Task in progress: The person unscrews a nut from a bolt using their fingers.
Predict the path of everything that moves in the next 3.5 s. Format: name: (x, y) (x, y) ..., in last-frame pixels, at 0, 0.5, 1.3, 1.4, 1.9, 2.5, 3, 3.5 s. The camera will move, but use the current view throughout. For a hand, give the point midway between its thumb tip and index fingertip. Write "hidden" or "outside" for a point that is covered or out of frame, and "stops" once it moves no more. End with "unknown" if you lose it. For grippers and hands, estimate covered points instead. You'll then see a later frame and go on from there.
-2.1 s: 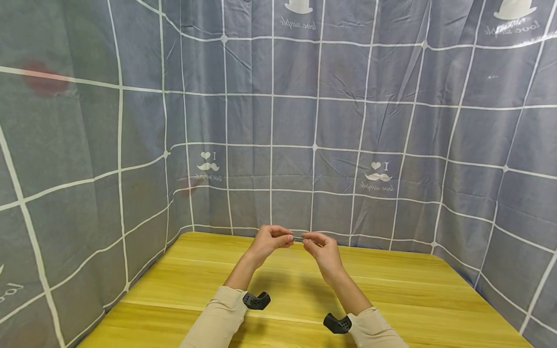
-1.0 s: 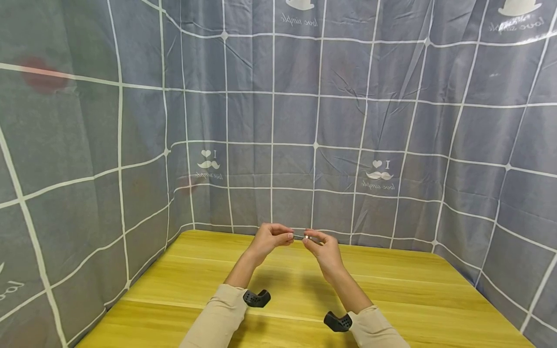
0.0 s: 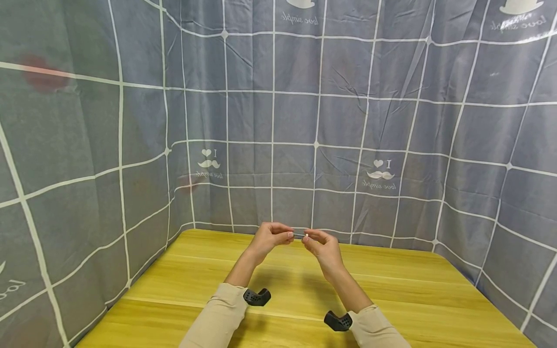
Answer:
metal bolt: (297, 236) (297, 235) (297, 236) (297, 235) (295, 236) (283, 255) (278, 265) (278, 265)
left hand: (290, 234) (290, 233) (290, 233) (290, 233) (287, 236) (274, 256) (271, 264) (269, 266)
right hand: (301, 235) (302, 234) (301, 234) (301, 234) (307, 236) (326, 262) (336, 271) (339, 273)

